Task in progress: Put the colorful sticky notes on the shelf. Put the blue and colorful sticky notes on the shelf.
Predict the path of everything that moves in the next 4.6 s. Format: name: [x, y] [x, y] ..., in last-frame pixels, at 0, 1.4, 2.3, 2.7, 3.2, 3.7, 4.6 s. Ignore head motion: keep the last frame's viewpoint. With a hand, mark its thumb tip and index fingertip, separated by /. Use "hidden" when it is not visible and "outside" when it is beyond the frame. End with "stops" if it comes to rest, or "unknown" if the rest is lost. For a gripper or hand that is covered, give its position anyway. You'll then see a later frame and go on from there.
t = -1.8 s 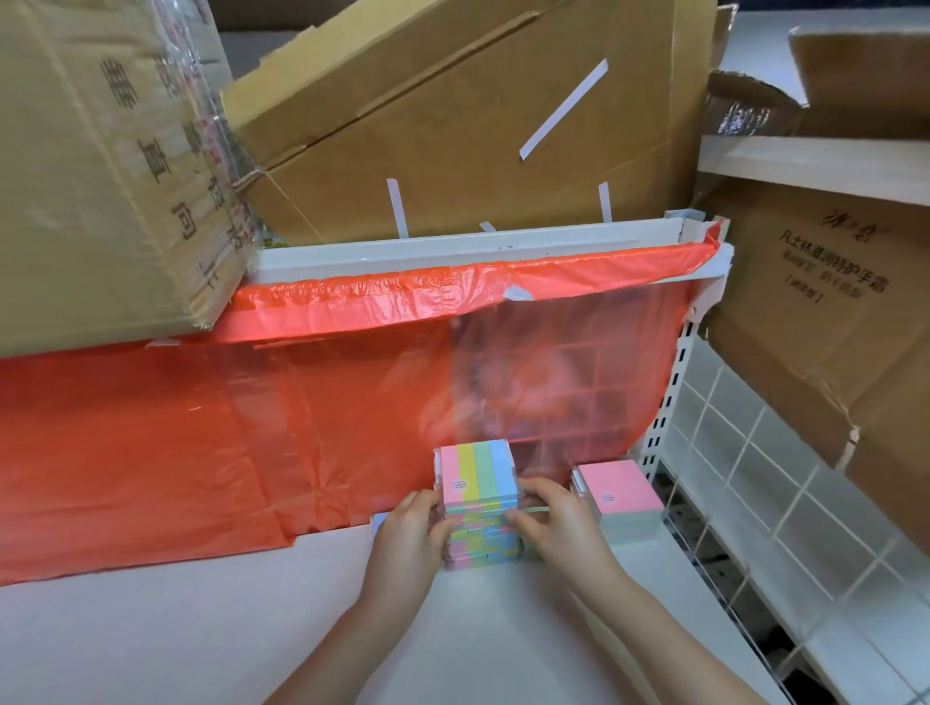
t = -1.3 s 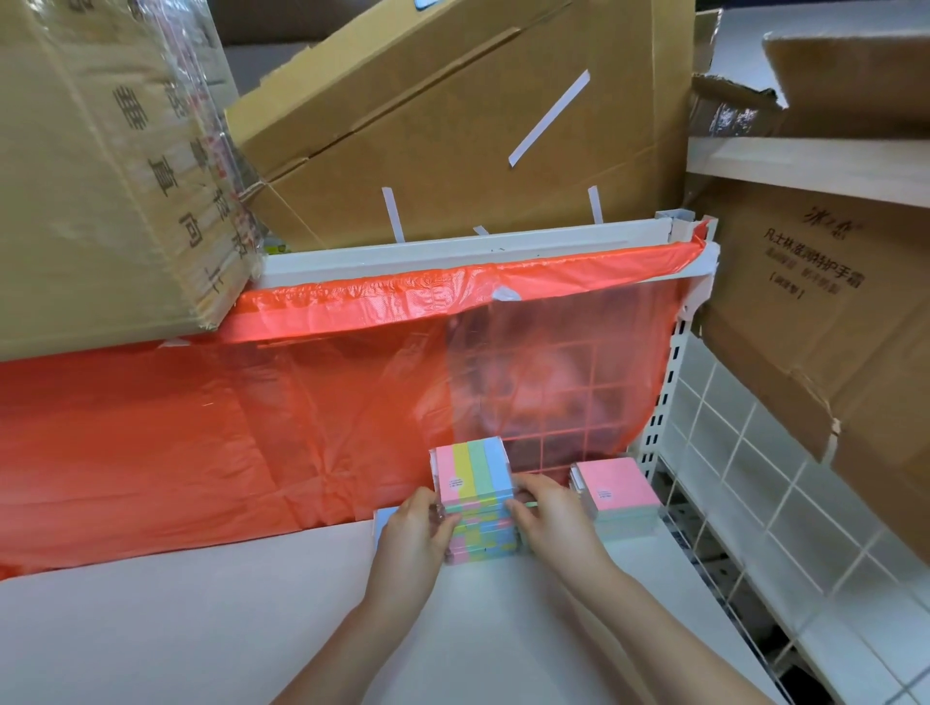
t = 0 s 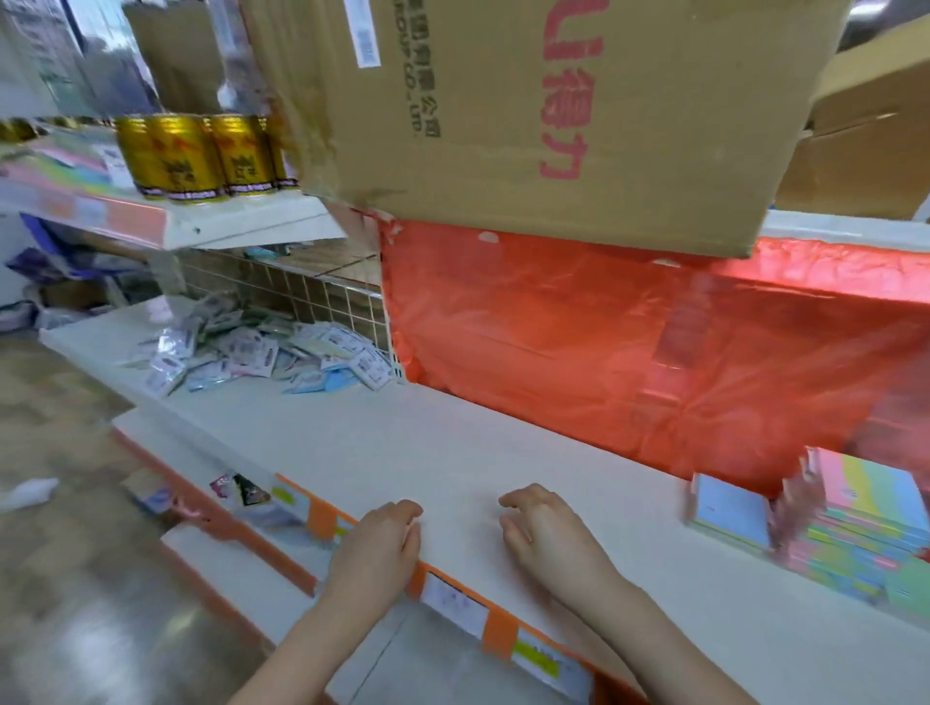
blue sticky note pad: hidden hidden [203, 368] [201, 364] [224, 387] [228, 402] [245, 402]
rainbow striped sticky note pad: hidden [220, 345] [228, 349] [202, 364] [223, 384] [243, 410] [253, 401]
left hand: [417, 521]/[421, 506] [159, 401]/[169, 386] [195, 382]/[197, 361] [183, 368]/[196, 371] [219, 370]/[232, 368] [220, 389]/[240, 376] [219, 417]/[255, 400]
right hand: [507, 510]/[498, 489] [230, 397]/[233, 389] [240, 390]/[245, 365] [225, 383]/[235, 371] [259, 379]/[270, 388] [278, 393]/[296, 386] [265, 430]/[298, 397]

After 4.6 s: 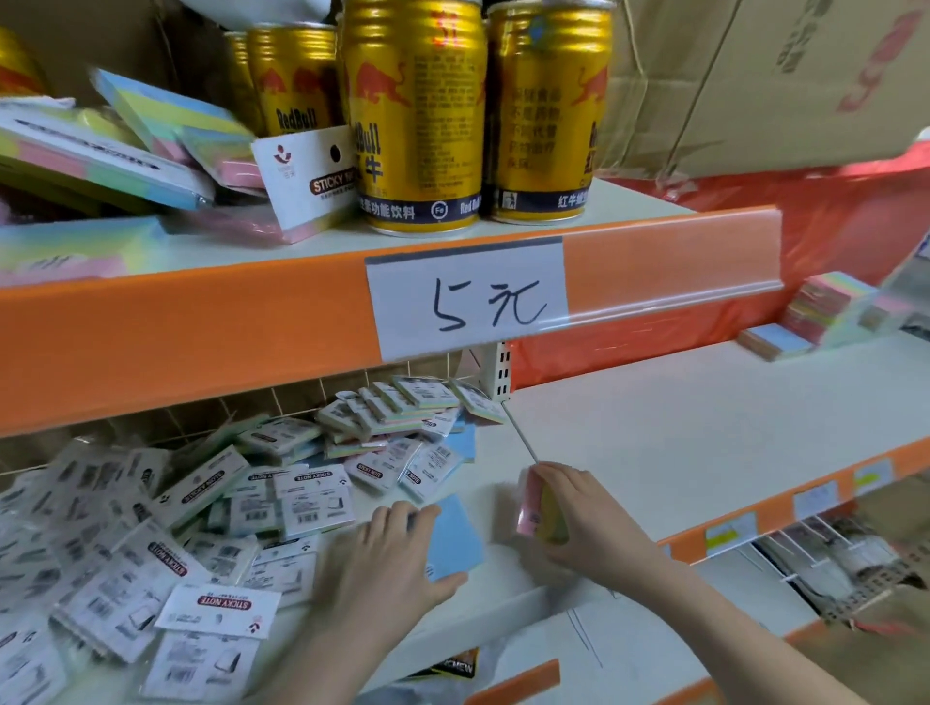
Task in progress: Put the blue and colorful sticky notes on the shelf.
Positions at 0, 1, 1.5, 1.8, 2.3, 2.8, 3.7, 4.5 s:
blue sticky note pad: [450, 538] [847, 472] outside outside [846, 340] [800, 327] [798, 330] [818, 311]
rainbow striped sticky note pad: [541, 507] outside outside outside outside outside [867, 271] [865, 278]
left hand: [464, 582]/[436, 531] [860, 507]/[796, 460] outside outside [853, 363]/[814, 342] [806, 338]/[777, 314] [805, 344]/[784, 319] [860, 297]/[842, 283]
right hand: [543, 536]/[527, 471] outside outside outside outside [920, 313]/[908, 273] [868, 288]/[831, 254] [871, 301]/[859, 273]

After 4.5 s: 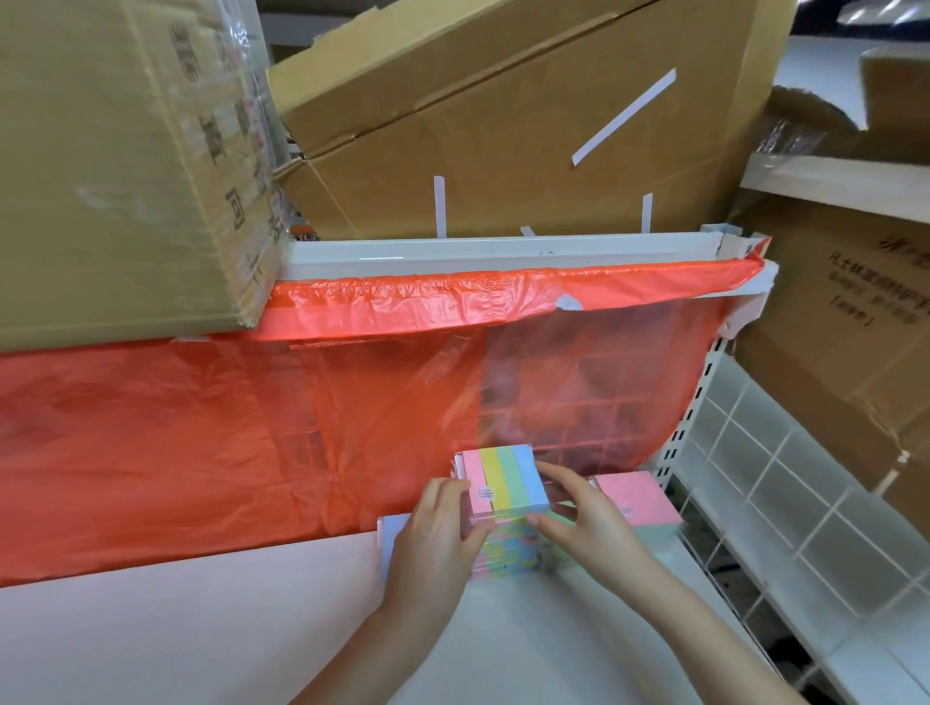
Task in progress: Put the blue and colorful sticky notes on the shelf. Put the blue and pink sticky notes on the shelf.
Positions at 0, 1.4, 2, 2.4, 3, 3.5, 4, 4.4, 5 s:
blue sticky note pad: [395, 535] [421, 547] stops
left hand: [491, 514]/[476, 480] [400, 605]/[385, 559] [360, 638]/[363, 595] outside outside outside outside outside outside
right hand: [528, 516]/[526, 462] [473, 633]/[442, 601] [458, 659]/[435, 597] [274, 699]/[258, 656] outside outside outside outside outside

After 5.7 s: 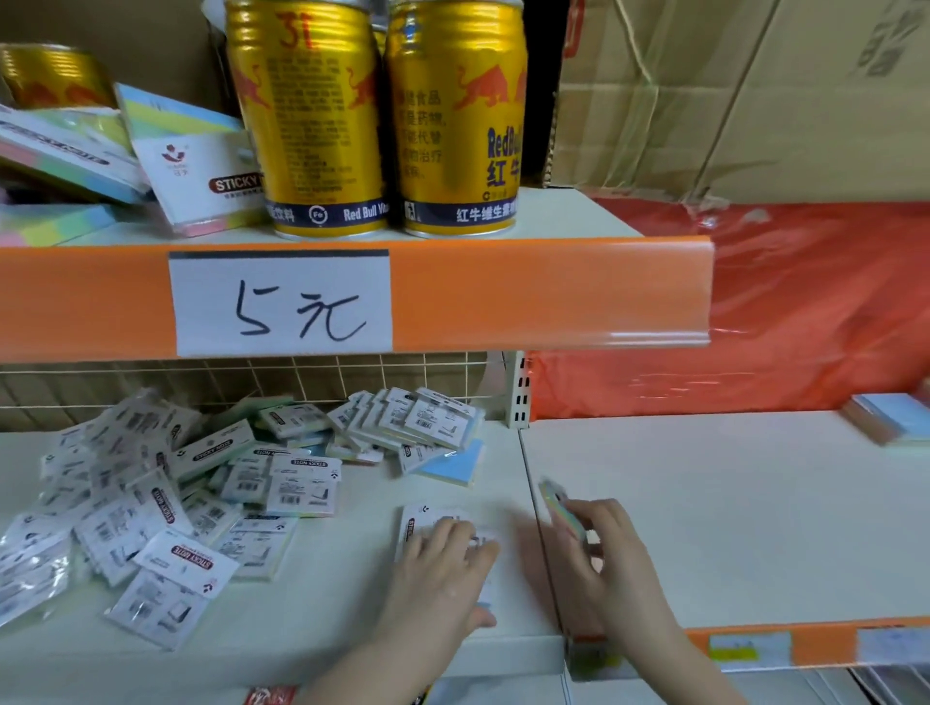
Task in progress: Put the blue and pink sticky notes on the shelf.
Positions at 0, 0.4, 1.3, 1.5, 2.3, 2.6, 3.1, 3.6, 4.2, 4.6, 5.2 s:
blue sticky note pad: [474, 560] [477, 534] [481, 540] [488, 546] [631, 527] [808, 547] outside outside outside [928, 406] [926, 410]
pink sticky note pad: [564, 513] [570, 544] [556, 553] [555, 552] [722, 547] [915, 590] outside outside outside outside outside
left hand: [490, 680]/[487, 583] [460, 625]/[479, 591] [444, 556]/[475, 534] [435, 549]/[509, 518] [636, 604]/[624, 501] [852, 610]/[783, 520] outside outside outside outside/[914, 379] outside/[914, 380]
right hand: [560, 529]/[553, 514] [602, 544]/[609, 530] [547, 580]/[566, 521] [546, 585]/[561, 515] [709, 572]/[734, 501] [904, 617]/[922, 545] outside outside outside outside outside

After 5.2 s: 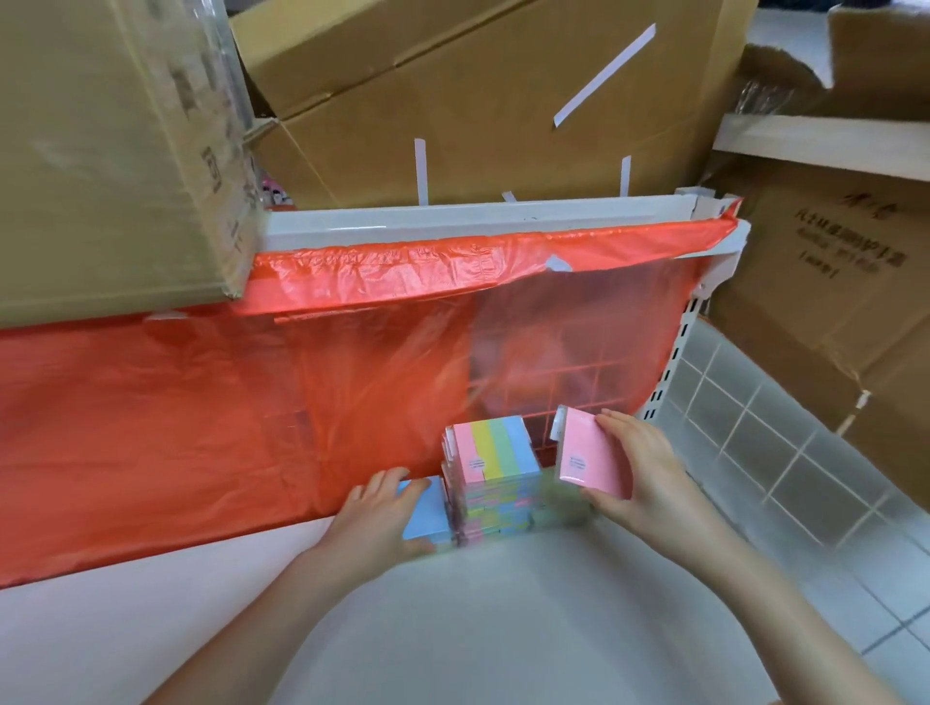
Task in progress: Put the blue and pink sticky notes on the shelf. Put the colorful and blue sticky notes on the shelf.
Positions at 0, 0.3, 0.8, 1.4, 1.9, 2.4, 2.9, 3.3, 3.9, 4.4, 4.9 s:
pink sticky note pad: [593, 452] [620, 447] [615, 451] [620, 453] stops
left hand: [437, 530]/[428, 468] [449, 525]/[451, 526] [620, 542]/[626, 537] [617, 489]/[592, 464] [607, 479]/[597, 472] [513, 562]/[525, 547] [400, 543]/[384, 532] [398, 543]/[386, 530] [228, 647]/[241, 608] outside outside
right hand: [580, 491]/[592, 414] [614, 476]/[617, 413] [631, 464]/[606, 421] [640, 482]/[642, 439] [645, 483]/[643, 444] [560, 557]/[530, 536] [415, 588]/[400, 557] [414, 570]/[400, 558] [375, 626]/[347, 593] outside outside

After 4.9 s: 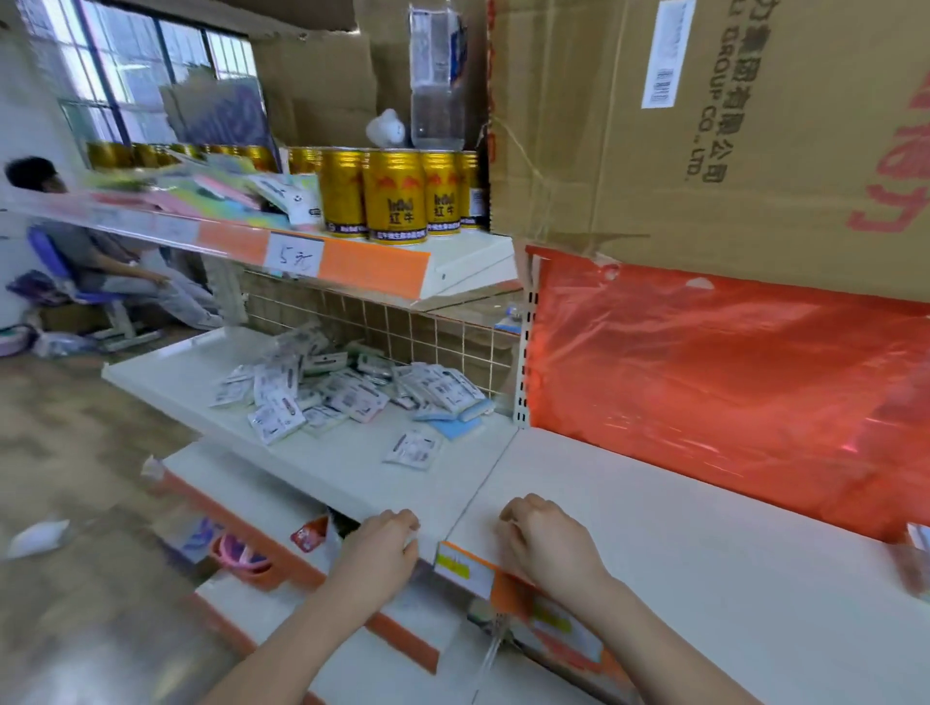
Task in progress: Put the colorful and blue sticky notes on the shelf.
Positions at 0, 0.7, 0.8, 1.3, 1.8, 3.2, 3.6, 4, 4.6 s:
rainbow striped sticky note pad: [357, 398] [357, 398] [357, 398] [364, 396] [373, 422] [363, 458] [381, 463] [416, 467] [598, 621]
blue sticky note pad: [414, 448] [414, 448] [401, 452] [390, 458] [390, 445] [426, 482] [435, 486] [483, 514] outside
left hand: [415, 531]/[418, 515] [344, 465]/[354, 452] [343, 450]/[353, 435] [365, 414]/[365, 386] [351, 450]/[349, 445] [336, 435]/[387, 435] [361, 474]/[386, 445] [405, 480]/[433, 444] [570, 660]/[641, 592]
right hand: [513, 520]/[502, 504] [395, 471]/[395, 451] [383, 464]/[391, 438] [373, 454]/[390, 457] [365, 433]/[381, 446] [377, 479]/[423, 443] [390, 475]/[434, 441] [430, 501]/[488, 465] outside

